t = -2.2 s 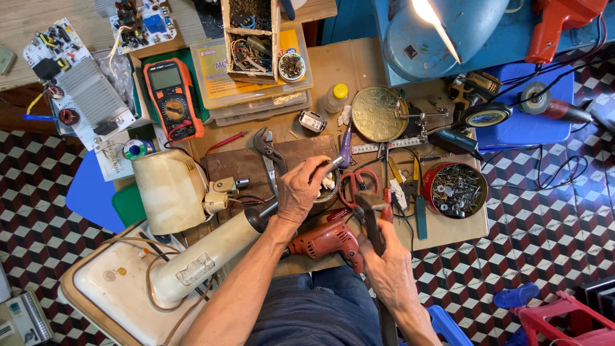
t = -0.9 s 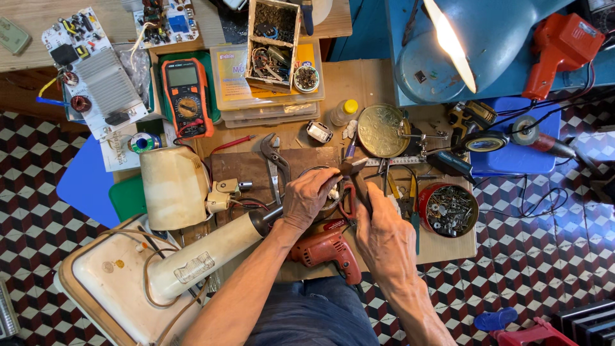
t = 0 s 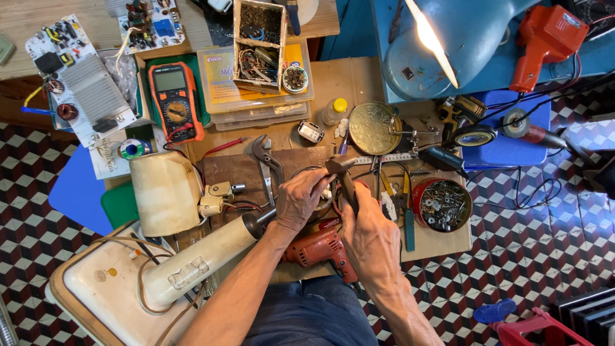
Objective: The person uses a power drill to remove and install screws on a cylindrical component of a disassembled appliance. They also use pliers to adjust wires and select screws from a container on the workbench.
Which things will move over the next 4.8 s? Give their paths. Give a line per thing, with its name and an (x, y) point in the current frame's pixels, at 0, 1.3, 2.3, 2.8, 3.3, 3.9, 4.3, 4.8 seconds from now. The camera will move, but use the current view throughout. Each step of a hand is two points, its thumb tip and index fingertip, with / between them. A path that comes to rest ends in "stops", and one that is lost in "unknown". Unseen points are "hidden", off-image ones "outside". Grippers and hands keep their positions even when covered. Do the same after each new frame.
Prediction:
red corded power drill: (322, 249) (322, 249) (322, 255) (325, 253) (393, 250) (395, 179) stops
wooden-handled hammer: (349, 190) (362, 200) (388, 228) stops
left hand: (327, 179)/(326, 172) (327, 178)/(323, 172) (274, 173)/(267, 170) (299, 213)/(286, 208) (293, 200)/(282, 197) (319, 187)/(319, 171) (324, 182)/(319, 174) (326, 182)/(318, 174)
right hand: (350, 207)/(352, 194) (361, 212)/(364, 197) (338, 265)/(350, 250) (333, 264)/(335, 262) (401, 281)/(409, 264) (397, 207)/(410, 212) (398, 202)/(409, 207) (400, 207)/(414, 212)

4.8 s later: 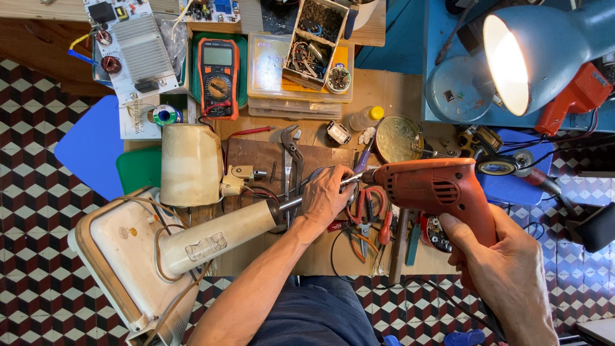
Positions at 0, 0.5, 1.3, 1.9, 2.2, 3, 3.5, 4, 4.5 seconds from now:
red corded power drill: (437, 190) (436, 190) (432, 191) (425, 189) (439, 177) (441, 182) (441, 183) (435, 180) (434, 183)
left hand: (354, 185)/(348, 176) (358, 183)/(353, 177) (357, 185)/(353, 177) (355, 186)/(354, 176) (438, 179)/(448, 138) (451, 147)/(443, 157) (450, 148)/(442, 160) (439, 142)/(437, 159) (440, 144)/(434, 156)
right hand: (446, 218)/(453, 225) (446, 218)/(448, 221) (443, 223)/(452, 228) (435, 223)/(454, 206) (437, 207)/(451, 189) (432, 213)/(435, 198) (421, 211)/(436, 196) (420, 208)/(434, 193) (422, 213)/(438, 200)

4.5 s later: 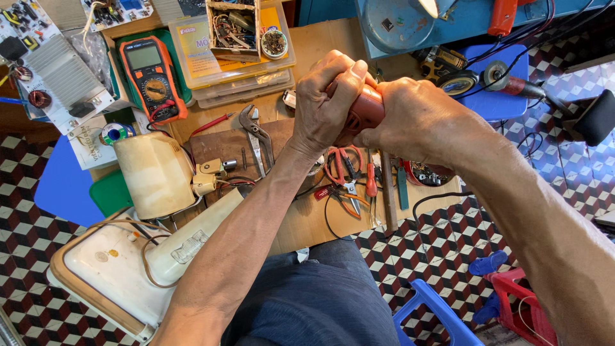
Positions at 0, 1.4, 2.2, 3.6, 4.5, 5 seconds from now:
red corded power drill: (364, 109) (359, 111) (355, 111) (353, 114) (358, 115) (358, 117)
left hand: (360, 67)/(364, 83) (353, 69)/(363, 86) (345, 70)/(356, 85) (343, 76)/(354, 91) (349, 78)/(356, 87) (349, 78)/(369, 87)
right hand: (367, 144)/(383, 127) (350, 145)/(377, 123) (348, 146)/(374, 127) (354, 143)/(374, 127) (360, 143)/(373, 129) (360, 144)/(380, 126)

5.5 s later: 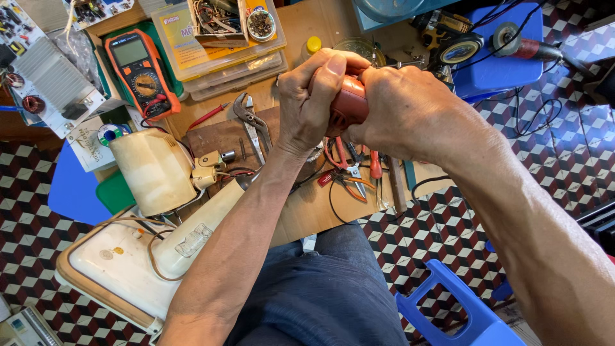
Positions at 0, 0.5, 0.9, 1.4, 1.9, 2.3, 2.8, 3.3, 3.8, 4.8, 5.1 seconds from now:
right hand: (354, 131)/(370, 104) (356, 134)/(373, 105) (357, 135)/(377, 113) (354, 132)/(376, 109) (351, 129)/(373, 107) (349, 128)/(370, 105) (342, 131)/(372, 107) (346, 132)/(373, 110) (351, 134)/(371, 108) (336, 133)/(372, 107) (338, 136)/(371, 111)

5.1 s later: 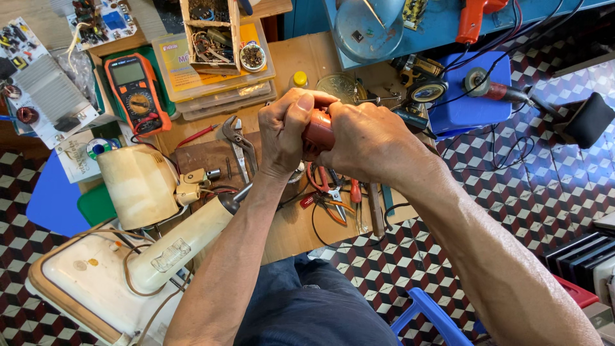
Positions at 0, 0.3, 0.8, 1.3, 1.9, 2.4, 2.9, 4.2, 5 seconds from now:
red corded power drill: (319, 131) (318, 133) (316, 133) (318, 139) (323, 142) (328, 152) (352, 159) (381, 174) (363, 168)
left hand: (305, 100)/(328, 103) (305, 101)/(328, 105) (300, 102)/(323, 104) (301, 107)/(322, 104) (314, 129)/(325, 108) (296, 163)/(290, 153) (296, 157)/(288, 152) (281, 156)/(272, 138) (337, 167)/(333, 122)
right hand: (311, 159)/(343, 139) (308, 159)/(342, 139) (315, 160)/(343, 141) (313, 162)/(334, 128) (331, 172)/(336, 136) (334, 183)/(335, 117) (359, 193)/(359, 137) (383, 202)/(392, 149) (401, 188)/(401, 150)

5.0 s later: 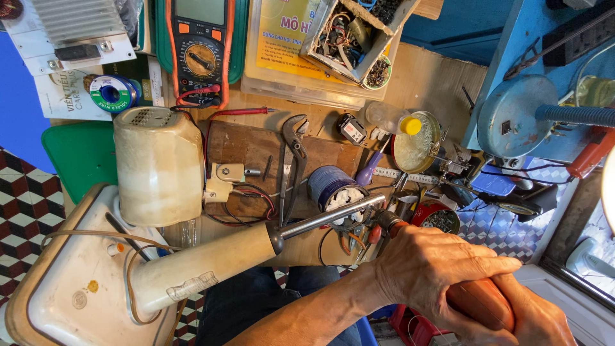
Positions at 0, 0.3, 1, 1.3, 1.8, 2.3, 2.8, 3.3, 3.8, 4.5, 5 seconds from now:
red corded power drill: (463, 288) (465, 289) (466, 285) (463, 281) (461, 278) (474, 265) (471, 253) (455, 244) (442, 256) (451, 244) (469, 275)
left hand: (491, 336)/(500, 267) (490, 332)/(501, 263) (490, 329)/(499, 258) (488, 328)/(496, 255) (491, 332)/(492, 257) (488, 304)/(484, 246) (489, 301)/(483, 246) (425, 292)/(413, 226) (359, 214)/(356, 196) (360, 212)/(357, 199) (360, 200)/(351, 194)
right hand: (469, 305)/(482, 260) (463, 315)/(479, 261) (465, 305)/(479, 255) (467, 311)/(475, 254) (453, 304)/(469, 251) (479, 306)/(464, 239) (477, 283)/(465, 229) (449, 284)/(462, 223) (434, 288)/(454, 235) (443, 272)/(460, 239) (463, 304)/(483, 264)

